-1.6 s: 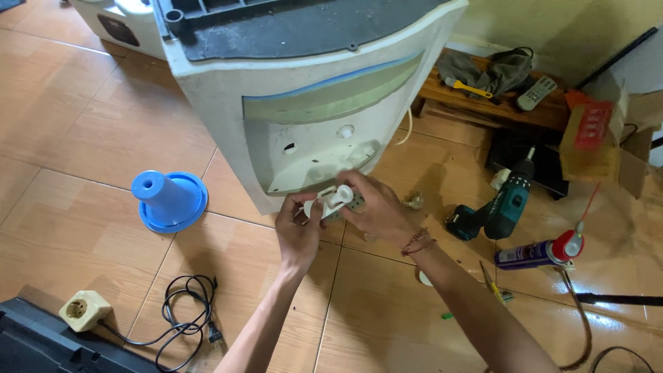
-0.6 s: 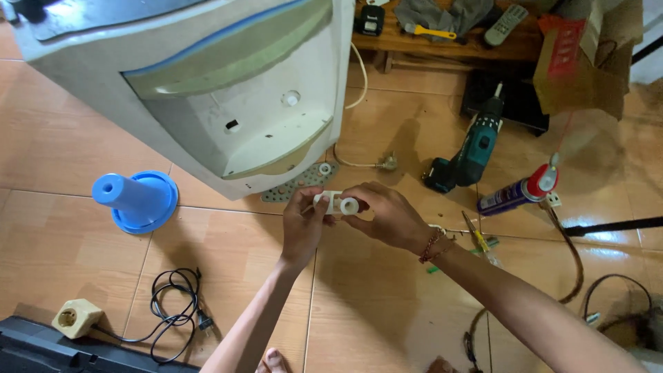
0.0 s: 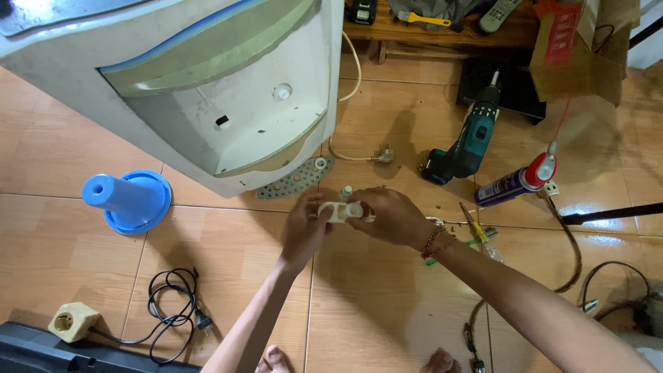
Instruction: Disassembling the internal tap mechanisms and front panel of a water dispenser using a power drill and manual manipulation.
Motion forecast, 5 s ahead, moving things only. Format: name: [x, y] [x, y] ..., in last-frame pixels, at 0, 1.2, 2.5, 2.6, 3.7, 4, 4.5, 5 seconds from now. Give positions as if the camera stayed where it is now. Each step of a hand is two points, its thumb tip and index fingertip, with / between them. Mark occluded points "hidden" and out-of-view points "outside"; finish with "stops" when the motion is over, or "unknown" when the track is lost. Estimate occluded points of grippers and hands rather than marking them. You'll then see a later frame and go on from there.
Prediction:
white water dispenser: [207, 83] [207, 83] [238, 88] [239, 90] [222, 84] [213, 95] stops
white plastic dispenser tap: [341, 211] hidden hidden hidden hidden [357, 209] stops
left hand: [330, 208]/[325, 198] [245, 174]/[230, 167] [174, 112]/[143, 110] [176, 111]/[144, 110] [194, 147]/[158, 148] [235, 172]/[206, 161] [274, 177]/[271, 165] [276, 183]/[275, 170]
right hand: [355, 220]/[350, 203] [306, 200]/[304, 187] [244, 166]/[237, 121] [245, 167]/[237, 122] [289, 169]/[270, 142] [313, 158]/[297, 114] [282, 140]/[278, 102] [299, 133]/[284, 103]

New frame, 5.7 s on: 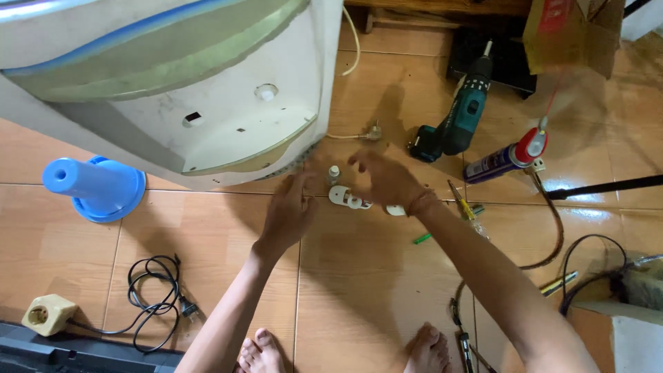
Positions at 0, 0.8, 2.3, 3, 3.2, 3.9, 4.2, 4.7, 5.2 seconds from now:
white water dispenser: [181, 83] [181, 83] [181, 83] [181, 83] [181, 83] [192, 70] [180, 68] [180, 47] [190, 77]
white plastic dispenser tap: [349, 198] [394, 169] [385, 178] stops
left hand: [310, 197]/[314, 173] [341, 210]/[342, 205] [308, 224]/[313, 217] [312, 228]/[316, 223] [308, 224]/[312, 220] [249, 172]/[231, 183] [218, 161]/[221, 176] [159, 186]/[212, 186] [62, 192]/[117, 163]
right hand: [351, 188]/[350, 165] [398, 182]/[403, 171] [331, 246]/[326, 235] [355, 217]/[346, 208] [367, 201]/[358, 194] [316, 124]/[336, 79] [286, 69]/[326, 10] [301, 67]/[326, 28] [311, 100]/[325, 69]

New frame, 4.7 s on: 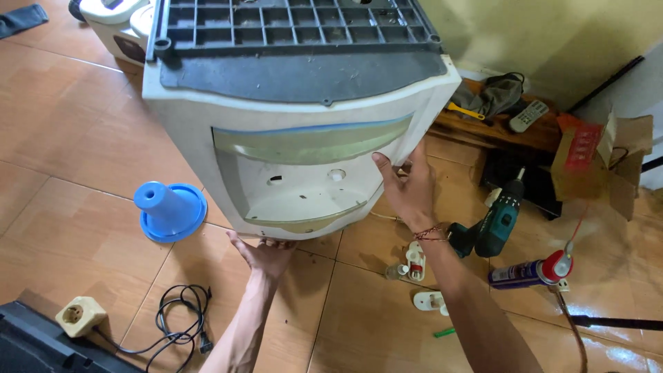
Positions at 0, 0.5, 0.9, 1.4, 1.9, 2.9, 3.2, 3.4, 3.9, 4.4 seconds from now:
white water dispenser: [300, 130] [307, 148] [308, 145] [294, 143] [299, 134] [296, 135] [301, 135] [301, 140] [319, 157] [313, 153]
left hand: [225, 225]/[259, 234] [165, 214]/[203, 199] [116, 189]/[137, 172] [160, 151]/[108, 143] [333, 209]/[341, 190] [336, 209]/[341, 194] [338, 210]/[343, 196] [337, 215]/[337, 199] [303, 213]/[304, 200] [347, 240]/[344, 221]
right hand: [378, 157]/[400, 134] [376, 181]/[391, 160] [374, 185]/[380, 176] [375, 181]/[376, 179] [378, 173]/[383, 180] [349, 238]/[344, 219] [353, 240]/[348, 229] [366, 245]/[363, 238] [429, 263]/[433, 248] [388, 242]/[389, 216]

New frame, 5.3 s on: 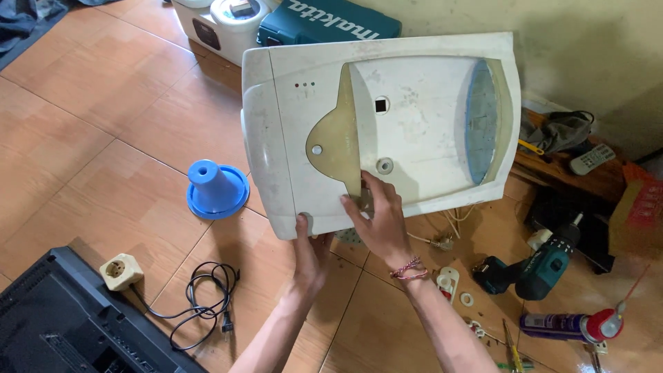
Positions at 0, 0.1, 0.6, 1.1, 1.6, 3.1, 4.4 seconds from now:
white water dispenser: [378, 130] [378, 130] [356, 125] [361, 129] [357, 135] [349, 120] [343, 123]
blue and beige drip tray: [487, 121] [487, 121] [487, 121] [486, 113] [487, 116] [481, 107] [478, 113]
left hand: [294, 206]/[299, 204] [294, 206]/[302, 205] [288, 209]/[298, 205] [296, 220]/[295, 203] [294, 218]/[291, 203] [483, 146]/[468, 140] [433, 210]/[448, 158]
right hand: [339, 199]/[357, 172] [345, 192]/[356, 176] [408, 157]/[417, 146] [491, 150]/[516, 126] [483, 157]/[492, 154] [488, 175]/[500, 134] [461, 165]/[487, 156]

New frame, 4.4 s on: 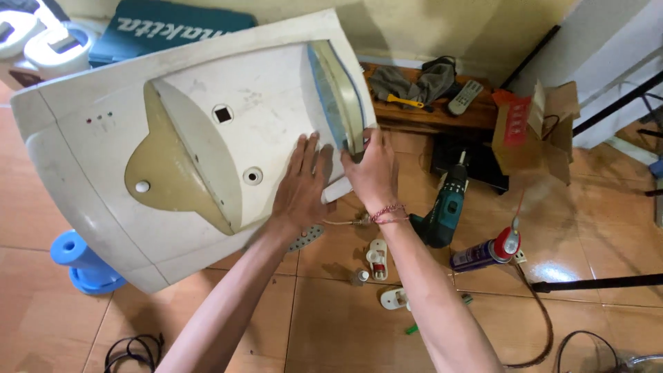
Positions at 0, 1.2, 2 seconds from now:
white water dispenser: [197, 150] [194, 156] [220, 152]
blue and beige drip tray: [338, 98] [342, 118] [417, 191]
left hand: [333, 204]/[328, 149] [330, 209]/[323, 159] [366, 299]/[367, 289]
right hand: [341, 153]/[362, 136] [372, 158]/[373, 147] [420, 246]/[424, 234]

